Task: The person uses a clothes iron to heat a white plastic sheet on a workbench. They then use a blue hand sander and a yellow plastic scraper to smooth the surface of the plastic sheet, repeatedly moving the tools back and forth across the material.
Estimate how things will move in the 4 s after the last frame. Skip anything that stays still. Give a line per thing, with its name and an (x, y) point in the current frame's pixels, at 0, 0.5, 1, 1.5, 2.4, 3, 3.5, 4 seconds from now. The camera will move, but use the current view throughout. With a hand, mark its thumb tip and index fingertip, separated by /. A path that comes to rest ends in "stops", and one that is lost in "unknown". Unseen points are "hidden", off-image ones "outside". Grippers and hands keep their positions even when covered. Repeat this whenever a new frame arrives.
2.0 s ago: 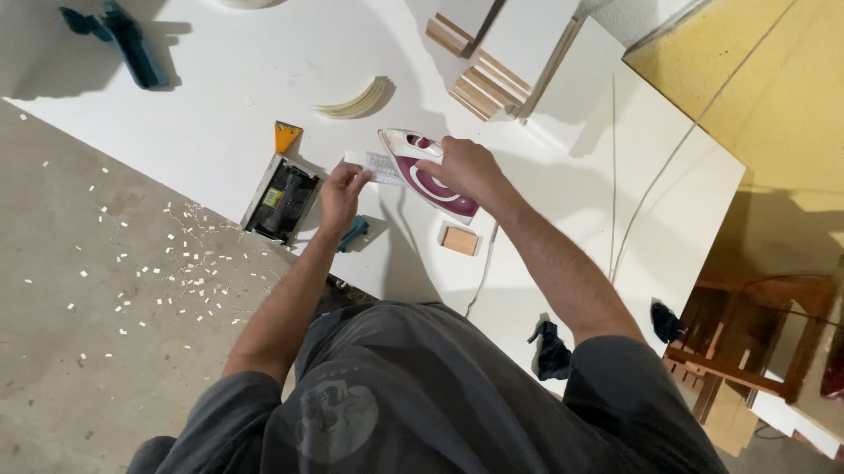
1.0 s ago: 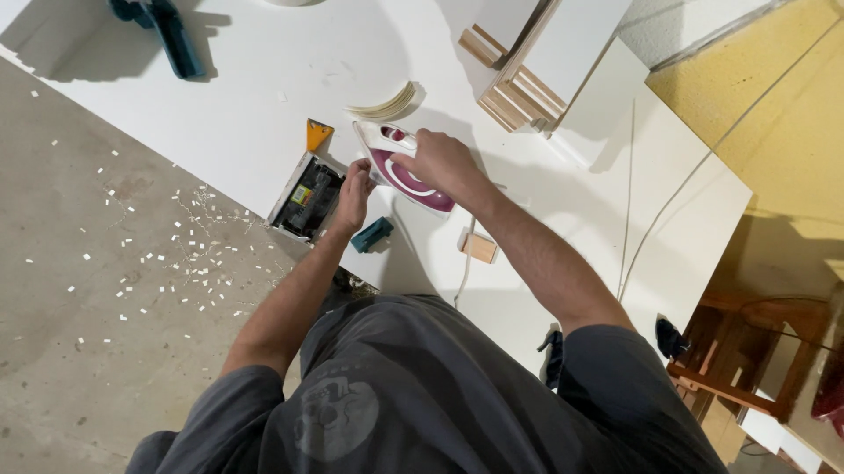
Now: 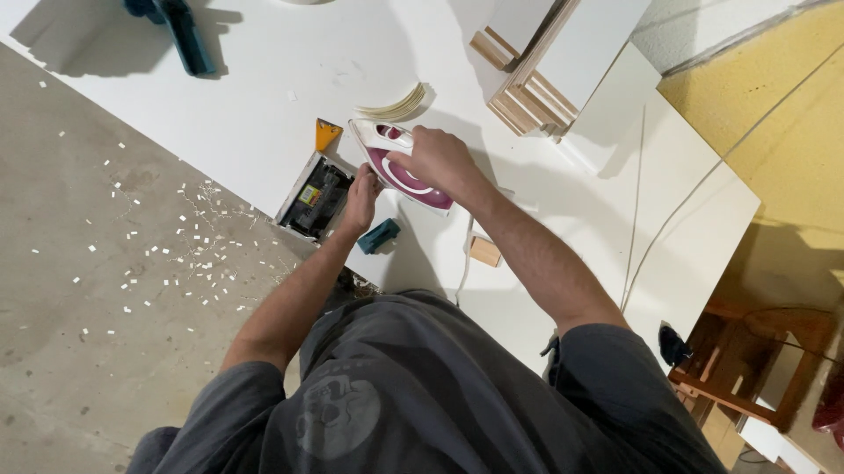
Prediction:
white and purple clothes iron: (402, 166) (462, 184) (416, 173) (422, 171) (514, 196) (546, 210) (567, 222) (535, 209)
printed paper sheet: (405, 174) (405, 173) (385, 176) (383, 175) (457, 190) (472, 192) (477, 195) (466, 191)
white rectangular board: (369, 160) (367, 158) hidden hidden (427, 184) (447, 190) stops
left hand: (373, 176)/(389, 167) (369, 176)/(384, 164) (369, 178)/(384, 163) (375, 187)/(376, 173) (449, 177)/(436, 187) stops
right hand: (387, 156)/(417, 149) (451, 173)/(479, 169) (402, 161)/(434, 154) (407, 161)/(438, 155) (506, 189)/(529, 185) (541, 205)/(562, 201) (565, 215)/(584, 213) (531, 201)/(549, 196)

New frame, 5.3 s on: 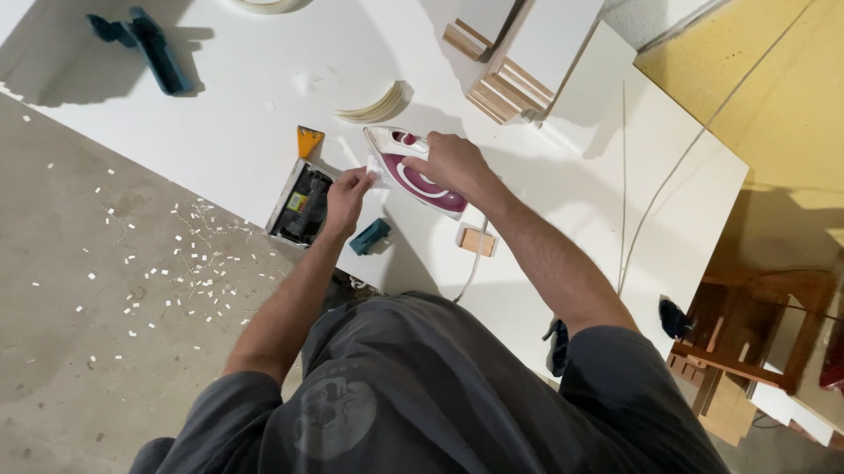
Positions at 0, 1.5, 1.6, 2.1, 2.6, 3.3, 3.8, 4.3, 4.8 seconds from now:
white and purple clothes iron: (417, 172) (469, 182) (486, 185) (543, 201) (612, 206) (596, 237) stops
printed paper sheet: (380, 175) (431, 184) (444, 189) (496, 190) (541, 203) (541, 161) stops
white rectangular board: (361, 157) (410, 176) (423, 184) (445, 183) (445, 183) (445, 183) (437, 180) (430, 178) (378, 164)
small wooden block: (477, 242) (477, 242) (477, 242) (477, 242) (477, 242) (477, 242) (489, 238) (506, 191) (398, 162)
left hand: (374, 174)/(371, 183) (421, 184)/(418, 189) (437, 179)/(434, 191) (483, 205)/(462, 196) (525, 197)/(522, 197) (341, 162)/(344, 157) (381, 182)/(379, 168) stops
right hand: (403, 162)/(433, 155) (462, 173)/(485, 169) (480, 177)/(501, 173) (540, 194)/(558, 191) (600, 225)/(616, 232) (547, 265)/(553, 273) (484, 257)/(486, 225) (498, 206)/(503, 179) (395, 177)/(398, 150)

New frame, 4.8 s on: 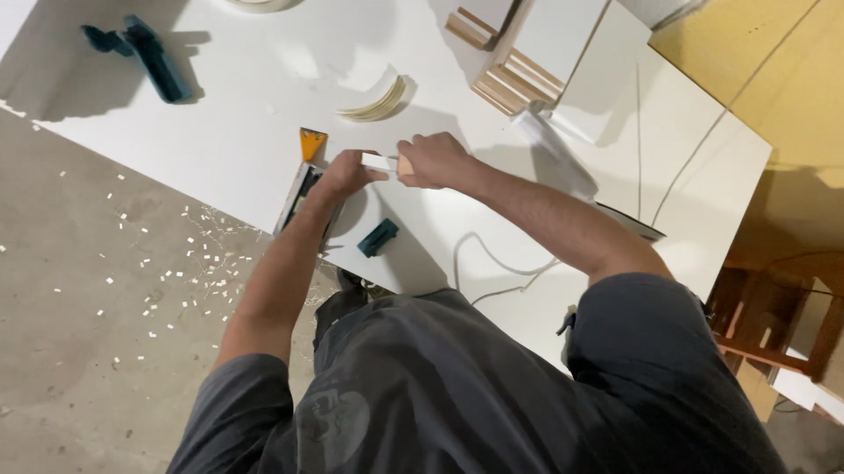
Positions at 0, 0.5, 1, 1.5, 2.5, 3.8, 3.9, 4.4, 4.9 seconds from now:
white rectangular board: (384, 165) (378, 162) (436, 177) (433, 177) (429, 175) (445, 184) stops
small wooden block: (405, 162) (395, 165) (512, 194) (503, 185) (485, 184) (466, 238) stops
large teal edge-band end cutter: (148, 55) (148, 55) (148, 55) (148, 55) (148, 55) (269, 126) (330, 186) (357, 191) (354, 175)
left hand: (388, 176)/(383, 164) (387, 176)/(382, 170) (379, 174)/(378, 162) (381, 171)/(377, 161) (383, 176)/(380, 161) (263, 141)/(276, 147) (329, 195)/(336, 201) (333, 171)/(337, 174) (335, 158)/(345, 169)
right hand: (402, 178)/(404, 149) (393, 178)/(397, 152) (508, 210)/(517, 182) (500, 200)/(501, 173) (479, 196)/(486, 172) (358, 224)/(361, 188) (343, 243)/(339, 187) (377, 207)/(377, 186) (371, 192)/(373, 171)

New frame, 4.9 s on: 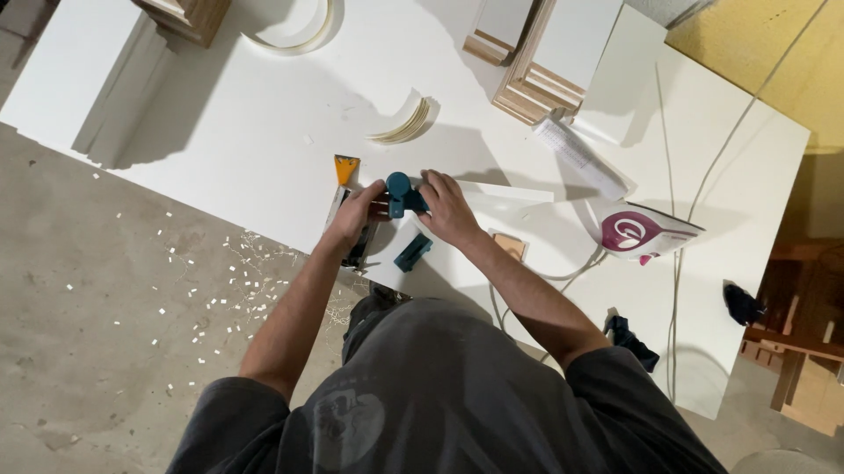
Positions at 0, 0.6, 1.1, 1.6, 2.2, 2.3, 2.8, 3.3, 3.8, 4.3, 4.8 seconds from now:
large teal edge-band end cutter: (404, 195) (405, 178) (405, 180) (232, 259) (480, 194) (504, 182) (572, 165) (571, 185) (549, 196) (560, 199) (633, 206)
left hand: (385, 181)/(392, 190) (404, 175)/(390, 173) (409, 164)/(392, 174) (242, 254)/(174, 254) (488, 220)/(472, 189) (508, 203)/(491, 185) (554, 187)/(536, 172) (553, 201)/(523, 189) (515, 203)/(520, 180) (519, 206)/(522, 182) (563, 187)/(563, 155)
right hand: (416, 209)/(418, 189) (413, 197)/(423, 176) (411, 194)/(420, 177) (427, 166)/(428, 168) (447, 223)/(451, 217) (468, 228)/(478, 213) (527, 210)/(539, 194) (532, 204)/(532, 211) (541, 211)/(535, 205) (556, 192)/(544, 196) (618, 204)/(604, 196)

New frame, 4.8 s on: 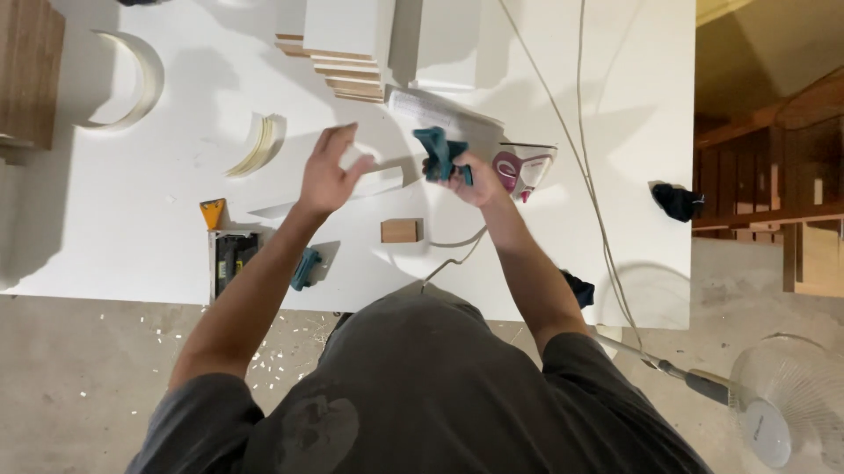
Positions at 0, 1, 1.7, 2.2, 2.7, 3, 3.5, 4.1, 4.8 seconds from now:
white rectangular board: (346, 192) (346, 192) (346, 192) (346, 192) (346, 192) (309, 183) (335, 230) (355, 293) (352, 290)
large teal edge-band end cutter: (440, 154) (124, 316) (74, 219) (81, 206) (56, 203) stops
small teal edge trimmer: (305, 269) (305, 269) (305, 269) (305, 269) (288, 245) (287, 185) (319, 237) (341, 310) (259, 330)
left hand: (371, 159)/(356, 129) (145, 317)/(142, 319) (90, 228)/(65, 215) (95, 217)/(72, 213) (220, 178)/(229, 179) (321, 175)/(335, 169) (344, 217)/(353, 193) (352, 290)/(368, 280) (350, 291)/(366, 272)
right hand: (445, 154)/(433, 151) (427, 214)/(429, 215) (421, 278)/(432, 256) (312, 271)/(324, 280) (283, 242)/(288, 232) (280, 177)/(294, 175) (320, 233)/(332, 231) (344, 309)/(348, 305) (264, 331)/(275, 322)

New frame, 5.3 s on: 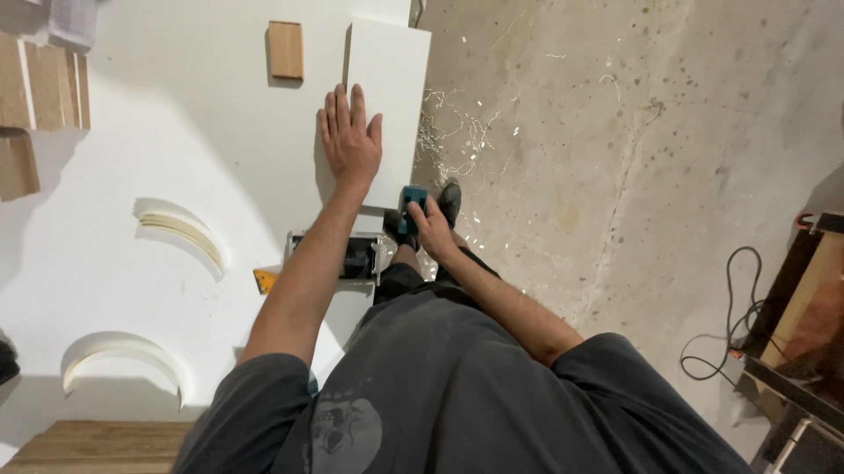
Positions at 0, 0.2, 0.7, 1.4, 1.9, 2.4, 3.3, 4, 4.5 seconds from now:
small teal edge trimmer: (413, 209) (418, 177) outside (513, 59) (507, 144) (363, 222) (203, 193) stops
black hand sanding block: (350, 257) (350, 257) (350, 257) (350, 257) (350, 257) (350, 257) (412, 220) (408, 196) (421, 115)
left hand: (379, 113)/(356, 87) (381, 115)/(358, 86) (383, 114)/(362, 86) (377, 113)/(357, 86) (375, 112)/(355, 85) (395, 124)/(356, 80) (372, 111)/(356, 75) stops
right hand: (412, 203)/(411, 194) (407, 174)/(408, 174) outside (545, 36)/(507, 62) (501, 158)/(509, 148) (376, 236)/(365, 218) (419, 211)/(422, 207) (416, 177)/(421, 188) (437, 94)/(432, 97)

